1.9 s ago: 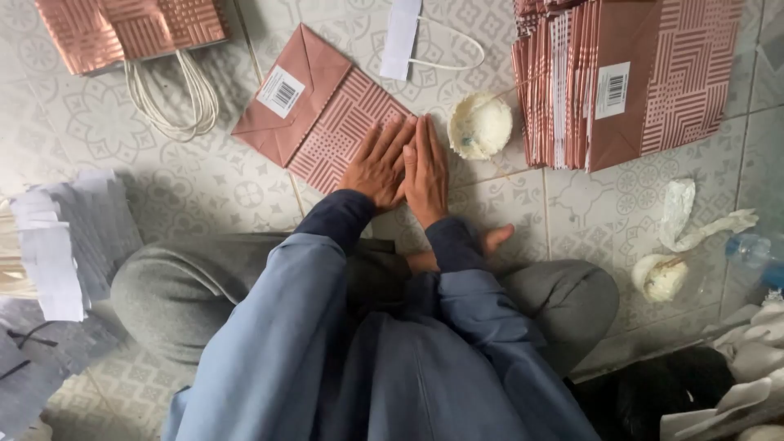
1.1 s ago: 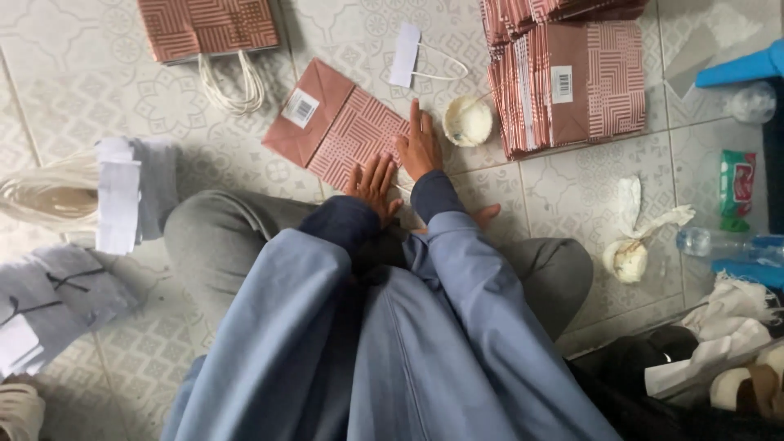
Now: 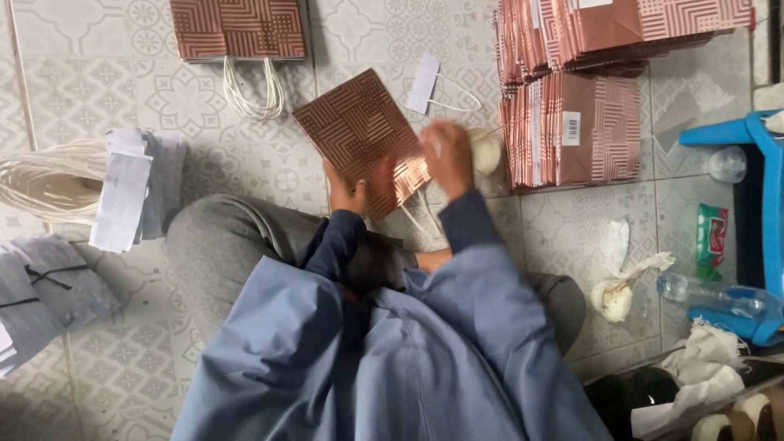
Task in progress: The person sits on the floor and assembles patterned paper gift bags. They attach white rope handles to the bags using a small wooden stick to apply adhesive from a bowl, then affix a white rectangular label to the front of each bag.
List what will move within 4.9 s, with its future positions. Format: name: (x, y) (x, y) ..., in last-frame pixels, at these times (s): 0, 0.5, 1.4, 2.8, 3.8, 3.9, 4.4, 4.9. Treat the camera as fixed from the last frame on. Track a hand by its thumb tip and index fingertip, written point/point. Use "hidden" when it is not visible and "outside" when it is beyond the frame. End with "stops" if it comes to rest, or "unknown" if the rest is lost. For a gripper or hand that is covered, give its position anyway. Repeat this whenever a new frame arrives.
copper patterned paper gift bag: (364, 141) (373, 126) (377, 125) (373, 122) (378, 115) stops
white rope handle with paper tab: (441, 88) (485, 81) (431, 194) (425, 184) (436, 189) (436, 189) (430, 182) (431, 188)
left hand: (360, 175)/(321, 152) (395, 190)/(408, 163) (391, 171)/(400, 161) (397, 184)/(399, 166) (434, 149)/(442, 123) stops
right hand: (424, 140)/(422, 138) (512, 94)/(515, 81) (451, 207)/(450, 195) (440, 189)/(440, 187) (449, 192)/(437, 179) (448, 192)/(436, 176) (439, 189)/(440, 180) (439, 191)/(441, 183)

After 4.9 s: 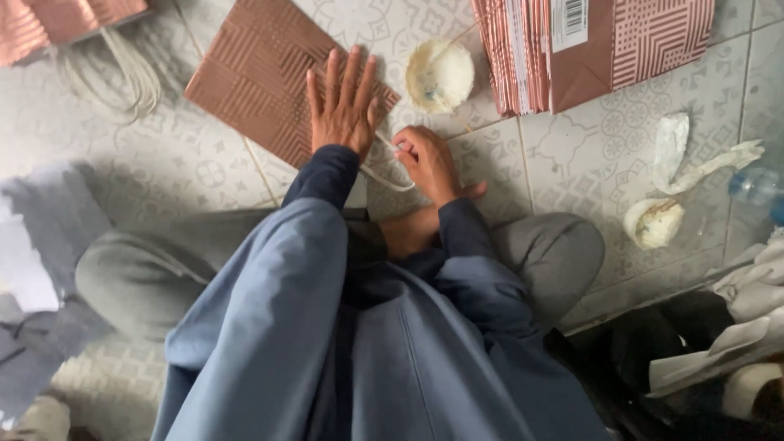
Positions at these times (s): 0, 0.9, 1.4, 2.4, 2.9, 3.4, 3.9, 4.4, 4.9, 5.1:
copper patterned paper gift bag: (288, 74) (283, 86) (300, 69) (326, 68) outside outside outside outside outside outside
white rope handle with paper tab: (385, 157) hidden hidden (381, 186) (281, 157) (112, 73) (106, 66) stops
left hand: (378, 96)/(374, 59) (382, 78)/(375, 45) (377, 128)/(359, 88) (327, 166)/(300, 143) (196, 106)/(153, 74) (37, 41)/outside (44, 12)/outside (61, 75)/outside (458, 77)/(471, 35) (508, 100)/(528, 63)
right hand: (398, 155)/(396, 146) (390, 144)/(389, 137) (375, 145)/(374, 132) (365, 150)/(374, 113) (306, 95)/(313, 66) outside (160, 8)/outside (327, 128)/(331, 89) (369, 363)/(377, 335) (375, 326)/(378, 309)

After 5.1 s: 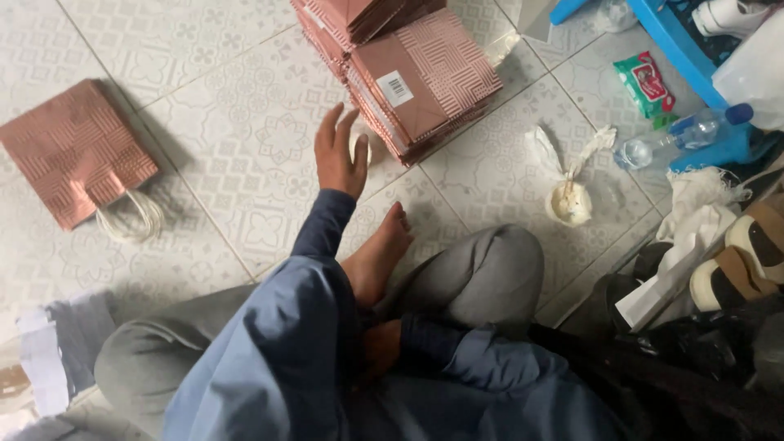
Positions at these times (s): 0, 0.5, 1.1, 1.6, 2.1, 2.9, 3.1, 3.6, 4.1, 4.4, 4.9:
copper patterned paper gift bag: (428, 74) (421, 74) (425, 67) (437, 63) (256, 183) (235, 213) stops
white rope handle with paper tab: hidden hidden hidden hidden hidden hidden hidden (43, 370) (33, 375) (27, 378) (28, 351)
left hand: (362, 137)/(356, 111) (393, 109)/(364, 85) (401, 124)/(375, 92) (376, 134)/(356, 102) (226, 241)/(189, 225) (134, 276)/(102, 263) (63, 379)/(1, 410) (96, 376)/(52, 397) (77, 386)/(30, 406) (69, 392)/(22, 410) (62, 383)/(4, 399)
right hand: (357, 367)/(359, 354) (492, 59)/(498, 45) (500, 51)/(500, 47) (541, 78)/(540, 62) (316, 192)/(312, 183) (207, 260)/(189, 241) (95, 331)/(64, 311) (60, 350)/(43, 330) (57, 350)/(42, 335) (44, 352)/(29, 332) (68, 319)/(65, 304)

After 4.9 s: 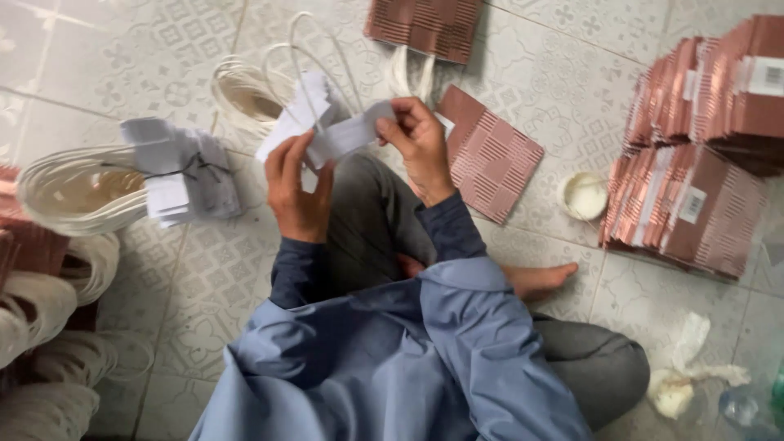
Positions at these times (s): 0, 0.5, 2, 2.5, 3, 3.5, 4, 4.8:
white rope handle with paper tab: (341, 113) (534, 192) (527, 211) (527, 220) (506, 206) (498, 189) (522, 183) (515, 169)
white rope handle with paper tab: (309, 116) (516, 192) (511, 208) (514, 200) (491, 207) (481, 203) (493, 193) (494, 186)
small glue stick with blue tip: hidden hidden (608, 213) (608, 213) (608, 213) (621, 200) (618, 187) (617, 200)
left hand: (328, 157)/(308, 132) (512, 204)/(514, 198) (516, 227)/(526, 209) (524, 231)/(527, 219) (502, 218)/(505, 208) (490, 203)/(485, 185) (509, 195)/(504, 182) (555, 219)/(579, 168)
right hand: (378, 120)/(385, 106) (523, 230)/(530, 232) (540, 219)/(542, 234) (564, 225)/(562, 221) (578, 225)/(575, 231) (607, 213)/(611, 206) (593, 195)/(597, 189) (589, 203)/(587, 197)

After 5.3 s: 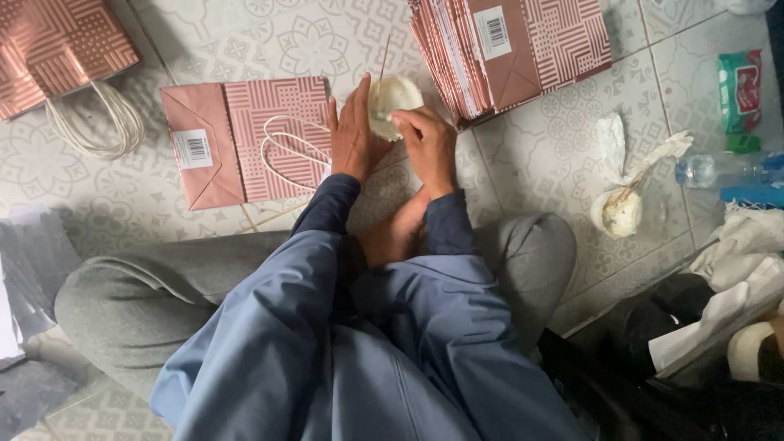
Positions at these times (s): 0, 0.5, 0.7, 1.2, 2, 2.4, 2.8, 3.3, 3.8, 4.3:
white rope handle with paper tab: (300, 132) (300, 132) (300, 132) (329, 146) (330, 143) stops
small glue stick with blue tip: (392, 119) (394, 120) (406, 112) (367, 179) (352, 164) (348, 170) (326, 192) (346, 187) (355, 164) (344, 195)
left hand: (382, 135)/(365, 78) (389, 129)/(368, 73) (391, 144)/(367, 70) (347, 195)/(320, 170) (345, 188)/(326, 171) stops
right hand: (398, 118)/(392, 116) (396, 122)/(388, 117) (429, 112)/(424, 104) (386, 171)/(379, 162) (384, 158)/(372, 149) (379, 166)/(367, 160) (362, 186)/(346, 183) (368, 183)/(358, 184) (386, 168)/(379, 158) (380, 194)/(370, 183)

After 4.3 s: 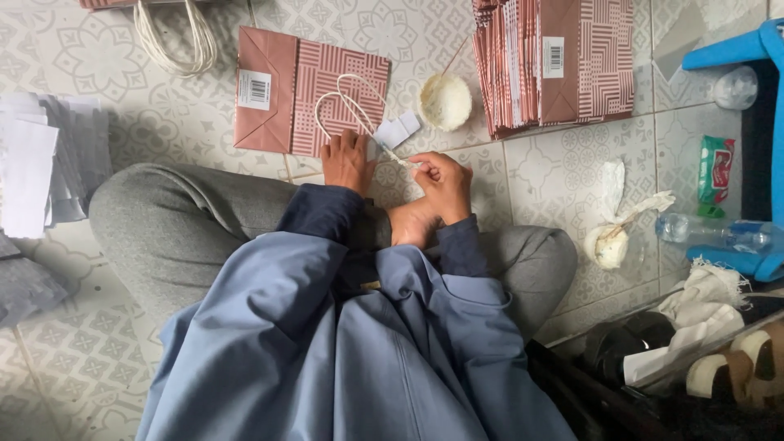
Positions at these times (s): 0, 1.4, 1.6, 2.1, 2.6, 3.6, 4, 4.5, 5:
white rope handle with paper tab: (380, 116) (381, 117) (380, 117) (385, 120) (373, 82) (378, 22) stops
white rope handle with paper tab: (347, 126) (347, 126) (347, 126) (347, 125) (369, 132) (369, 132) (369, 132) (371, 137) (360, 142)
small glue stick with blue tip: (397, 158) (395, 156) (388, 164) (400, 160) (478, 116) (467, 108) (464, 107) (473, 119) (397, 140)
left hand: (373, 165)/(365, 142) (370, 167)/(366, 143) (369, 167)/(365, 141) (364, 162)/(368, 137) (367, 123)/(362, 94) (434, 130)/(429, 69) (434, 133)/(428, 67) (380, 135)/(392, 95) (353, 163)/(371, 123)
right hand: (415, 174)/(410, 161) (422, 165)/(413, 161) (412, 169)/(402, 167) (425, 170)/(415, 166) (494, 140)/(496, 122) (475, 112)/(466, 107) (471, 111)/(462, 107) (495, 142)/(503, 120) (412, 153)/(411, 152)

